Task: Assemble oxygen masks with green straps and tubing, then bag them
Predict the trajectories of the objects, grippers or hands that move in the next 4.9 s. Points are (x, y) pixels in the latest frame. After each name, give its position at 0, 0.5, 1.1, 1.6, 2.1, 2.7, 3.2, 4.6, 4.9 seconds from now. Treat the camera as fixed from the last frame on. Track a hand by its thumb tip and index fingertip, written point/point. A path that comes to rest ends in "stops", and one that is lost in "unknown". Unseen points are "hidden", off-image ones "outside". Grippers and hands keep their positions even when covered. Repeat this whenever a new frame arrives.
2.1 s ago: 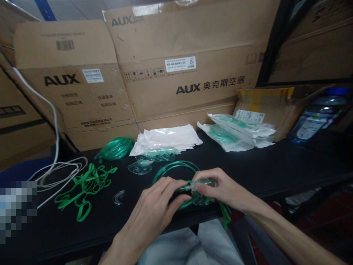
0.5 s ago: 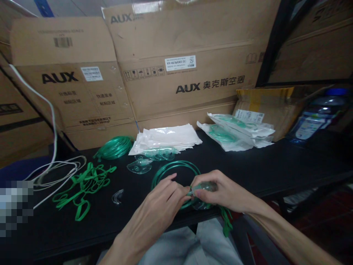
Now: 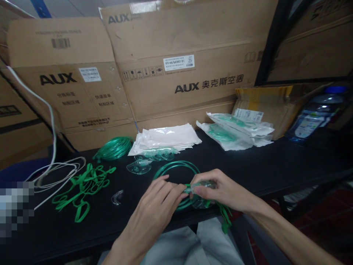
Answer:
clear oxygen mask with green strap: (202, 191) (205, 191) (203, 193) (207, 189) (205, 187) (206, 192) (196, 163) (239, 196) (231, 152)
coiled green oxygen tubing: (176, 182) (177, 181) (179, 184) (179, 184) (180, 177) (180, 176) (180, 179) (205, 201) (212, 170)
left hand: (184, 195)/(187, 192) (186, 195)/(190, 191) (190, 195)/(190, 213) (193, 194)/(190, 202) (188, 185)/(189, 182) (194, 189)/(185, 205) (185, 180)/(189, 183) (229, 235)/(229, 219) (207, 197)/(216, 183)
right hand: (190, 191)/(194, 200) (192, 190)/(196, 200) (192, 197)/(192, 203) (195, 189)/(196, 199) (194, 179)/(195, 194) (194, 190)/(196, 200) (211, 165)/(202, 155) (236, 197)/(221, 194) (226, 150)/(225, 159)

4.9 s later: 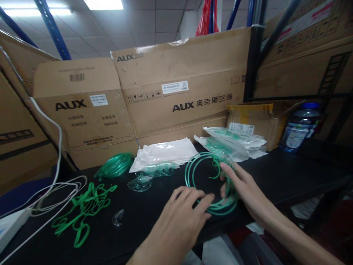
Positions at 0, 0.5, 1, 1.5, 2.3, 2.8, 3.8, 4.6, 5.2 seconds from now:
clear oxygen mask with green strap: (226, 166) (226, 163) (226, 163) (238, 164) (239, 166) (246, 170) (253, 180) (251, 174) (245, 176)
coiled green oxygen tubing: (210, 184) (213, 180) (212, 180) (225, 185) (227, 185) (227, 182) (230, 194) (233, 197) (226, 190)
white and clear packaging bag: (167, 152) (168, 150) (167, 151) (178, 158) (199, 164) (201, 164) (195, 162) (198, 160) (199, 160)
left hand: (207, 213)/(214, 197) (193, 153)/(189, 150) (189, 147)/(186, 144) (182, 180)/(188, 175) (191, 188)/(192, 185) (200, 177)/(195, 183) (197, 168)/(199, 171) (206, 178)/(209, 171) (207, 175)/(210, 171)
right hand: (220, 164)/(221, 173) (221, 163)/(220, 167) (222, 161)/(222, 169) (235, 164)/(234, 176) (238, 164)/(236, 179) (243, 166)/(238, 171) (241, 181)/(244, 186) (244, 168)/(239, 182) (240, 169)/(234, 176)

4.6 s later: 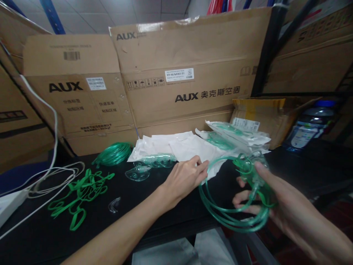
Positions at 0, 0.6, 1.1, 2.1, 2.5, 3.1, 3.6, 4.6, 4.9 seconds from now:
clear oxygen mask with green strap: (254, 172) (246, 172) (239, 172) (220, 168) (218, 166) (215, 169) (211, 168) (195, 154) (202, 157)
coiled green oxygen tubing: (233, 193) (225, 186) (221, 190) (208, 185) (210, 185) (205, 181) (203, 177) (193, 155) (198, 157)
white and clear packaging bag: (199, 153) (200, 154) (199, 154) (194, 150) (193, 151) (193, 146) (193, 151) (190, 150) (206, 159)
left hand: (205, 172)/(209, 165) (207, 169)/(210, 165) (210, 182)/(212, 167) (205, 169)/(208, 165) (206, 163)/(209, 160) (210, 166)/(215, 164) (210, 167)/(212, 165) (219, 177)/(220, 172) (224, 183)/(224, 179)
right hand: (247, 165)/(241, 178) (242, 165)/(235, 172) (235, 172)/(235, 182) (216, 173)/(212, 168) (215, 172)/(221, 165) (213, 171)/(217, 183) (212, 183)/(208, 164) (205, 181)/(205, 176) (203, 174)/(202, 170)

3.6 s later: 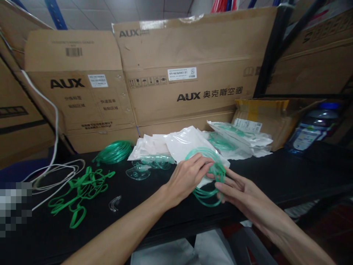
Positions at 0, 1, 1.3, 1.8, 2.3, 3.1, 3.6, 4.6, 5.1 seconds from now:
clear oxygen mask with green strap: (214, 168) (198, 153) (205, 157) (214, 128) (239, 123) (241, 129) (237, 129) (237, 132) hidden
coiled green oxygen tubing: (205, 177) (195, 155) (200, 157) (213, 130) (236, 124) (241, 129) (237, 129) (237, 132) hidden
white and clear packaging bag: (195, 150) (192, 150) (209, 159) (216, 137) (236, 124) (241, 129) (239, 131) (238, 134) (241, 136)
stack of bagged oxygen masks: (239, 138) (239, 138) (239, 138) (239, 138) (239, 138) (239, 138) (234, 139) (231, 141) (230, 140)
left hand: (212, 167)/(215, 165) (221, 177)/(222, 173) (227, 183)/(227, 180) (235, 198)/(235, 190) (229, 198)/(223, 198) (221, 188)/(217, 192) (220, 150)/(215, 155) (220, 151)/(215, 147) (223, 150)/(219, 146)
right hand: (215, 183)/(210, 164) (207, 180)/(207, 176) (206, 174)/(204, 170) (220, 134)/(223, 135) (252, 114)/(249, 114) (257, 138)/(250, 141) (249, 150)/(244, 143) (249, 153)/(245, 145) unknown

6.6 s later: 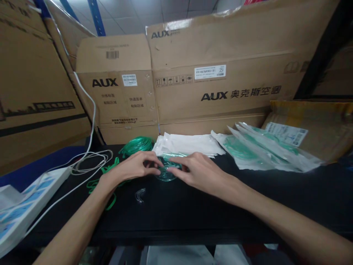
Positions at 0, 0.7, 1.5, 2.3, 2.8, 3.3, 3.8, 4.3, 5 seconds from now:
clear green oxygen mask: (165, 172) (166, 179) (188, 195) (191, 203) (189, 204) (188, 204) (187, 200) (186, 205) (186, 208)
metal nose clip: (140, 195) (142, 194) (173, 184) (179, 198) (179, 201) (179, 200) (177, 192) (182, 204) (178, 199)
left hand: (161, 172)/(163, 168) (141, 205)/(145, 198) (167, 193)/(170, 196) (179, 203)/(182, 194) (181, 208)/(180, 196) (180, 202)/(175, 196) (179, 199)/(180, 201) (183, 212)/(181, 219) (177, 201)/(178, 210)
right hand: (171, 172)/(170, 165) (172, 183)/(170, 174) (192, 205)/(188, 190) (191, 211)/(186, 199) (190, 211)/(184, 198) (191, 217)/(184, 194) (190, 220)/(187, 191) (192, 214)/(189, 198) (199, 204)/(192, 199)

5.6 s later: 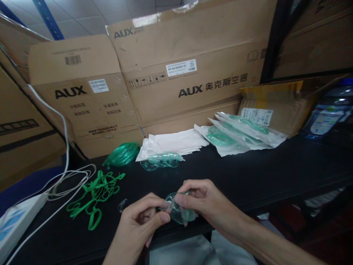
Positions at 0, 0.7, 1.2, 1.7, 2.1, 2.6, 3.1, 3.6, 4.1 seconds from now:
clear green oxygen mask: (179, 209) (178, 208) (178, 211) (180, 206) (176, 200) (175, 201) (174, 202) (174, 205) (173, 215)
metal nose clip: (168, 204) (172, 203) (171, 206) (172, 204) (169, 200) (168, 201) (168, 201) (168, 202) (171, 212)
left hand: (168, 212)/(170, 212) (172, 210)/(171, 218) (171, 210)/(170, 222) (172, 209)/(173, 219) (168, 204)/(172, 210) (169, 212)/(171, 211) (167, 212)/(170, 211) (165, 212)/(170, 214) (162, 210)/(166, 207)
right hand: (174, 201)/(177, 205) (175, 204)/(176, 210) (173, 209)/(171, 212) (176, 189)/(173, 194) (169, 220)/(165, 194) (171, 217)/(164, 194) (169, 217)/(162, 197) (170, 213)/(161, 198) (171, 231)/(165, 208)

